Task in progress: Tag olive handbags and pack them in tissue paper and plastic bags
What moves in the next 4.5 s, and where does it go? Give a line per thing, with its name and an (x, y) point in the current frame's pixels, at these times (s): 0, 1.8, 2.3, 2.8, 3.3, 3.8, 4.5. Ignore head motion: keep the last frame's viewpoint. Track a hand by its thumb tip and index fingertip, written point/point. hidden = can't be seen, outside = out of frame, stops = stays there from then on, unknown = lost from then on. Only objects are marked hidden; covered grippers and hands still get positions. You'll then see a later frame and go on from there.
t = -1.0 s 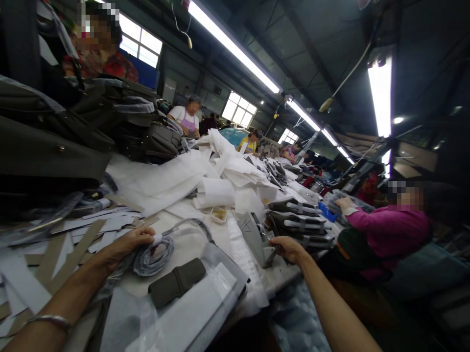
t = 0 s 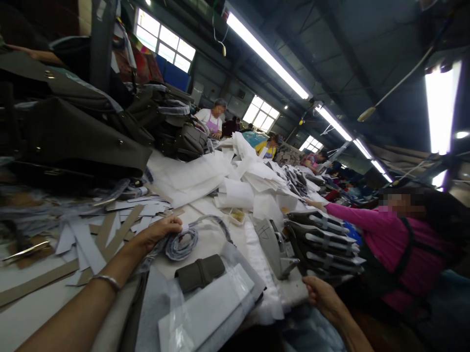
right hand: (298, 276)/(306, 284) (294, 252)/(299, 254) (296, 256)/(305, 254) (295, 273)/(302, 269) (189, 230)/(198, 215) (194, 224)/(203, 211) (191, 230)/(199, 217)

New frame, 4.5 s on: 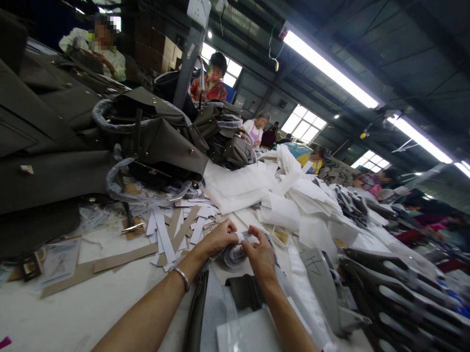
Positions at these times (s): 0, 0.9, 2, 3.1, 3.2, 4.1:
coiled plastic-wrapped strap: (235, 253) (231, 252) (230, 245) stops
left hand: (236, 242)/(235, 232) (238, 235)/(232, 228) (295, 315)/(283, 304) outside (111, 343)/outside (181, 310)/(174, 304)
right hand: (243, 240)/(249, 228) (240, 238)/(228, 221) outside/(278, 302) outside outside outside

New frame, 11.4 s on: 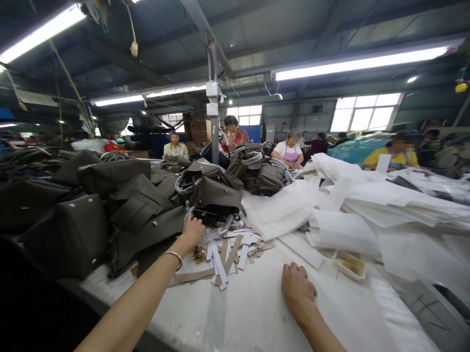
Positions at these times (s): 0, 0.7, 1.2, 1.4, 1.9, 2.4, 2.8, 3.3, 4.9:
olive handbag with gold clasp: (217, 199) (219, 204) (241, 245) (253, 266) (292, 337) (278, 315) (283, 331) (287, 313) (274, 320)
left hand: (208, 232)/(205, 227) (204, 142)/(201, 142) unknown
right hand: (294, 275)/(287, 274) (293, 278)/(286, 277) (289, 264)/(290, 257) (330, 254)/(315, 238) (368, 344)/(354, 326) (336, 301)/(330, 287) outside/(307, 297) outside/(292, 301) (301, 336)/(291, 310)

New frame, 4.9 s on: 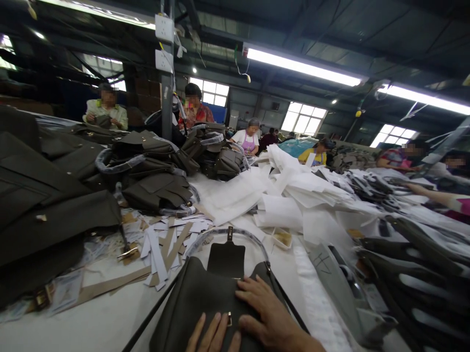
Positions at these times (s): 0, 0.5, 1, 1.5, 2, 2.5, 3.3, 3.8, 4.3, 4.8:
olive handbag with gold clasp: (217, 308) (221, 308) (226, 308) (228, 316) (228, 320) stops
white tissue paper sheet: (281, 212) (282, 209) (296, 167) (235, 293) (230, 305) (229, 305) (231, 301) (231, 306) stops
right hand: (240, 317)/(234, 293) (273, 219)/(265, 220) (286, 195)/(284, 198) (231, 330)/(217, 309) (202, 342)/(194, 313) outside/(196, 319) (228, 302)/(222, 308) (232, 298)/(231, 302) (233, 323)/(223, 317) (228, 324)/(236, 318)

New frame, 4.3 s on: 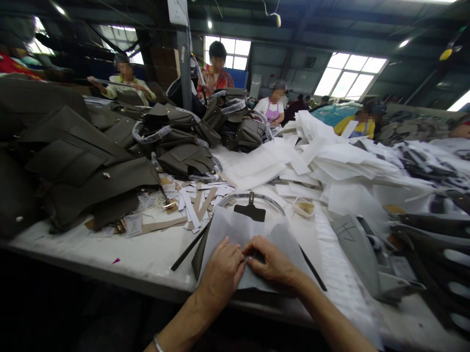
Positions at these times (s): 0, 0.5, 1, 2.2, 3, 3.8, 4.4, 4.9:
white tissue paper sheet: (253, 249) (254, 250) (254, 250) (253, 251) (251, 259) (251, 259) (252, 261) (251, 267)
left hand: (240, 261)/(246, 264) (243, 261)/(248, 264) (244, 262)/(249, 265) (244, 238)/(248, 237) (243, 229)/(239, 231) (241, 223)/(237, 227) (237, 224)/(236, 226) (233, 231)/(246, 234)
right hand: (253, 261)/(245, 256) (249, 261)/(255, 258) (249, 260)/(251, 260) (250, 236)/(247, 240) (252, 231)/(252, 234) (255, 222)/(261, 230) (262, 216)/(258, 212) (250, 229)/(258, 236)

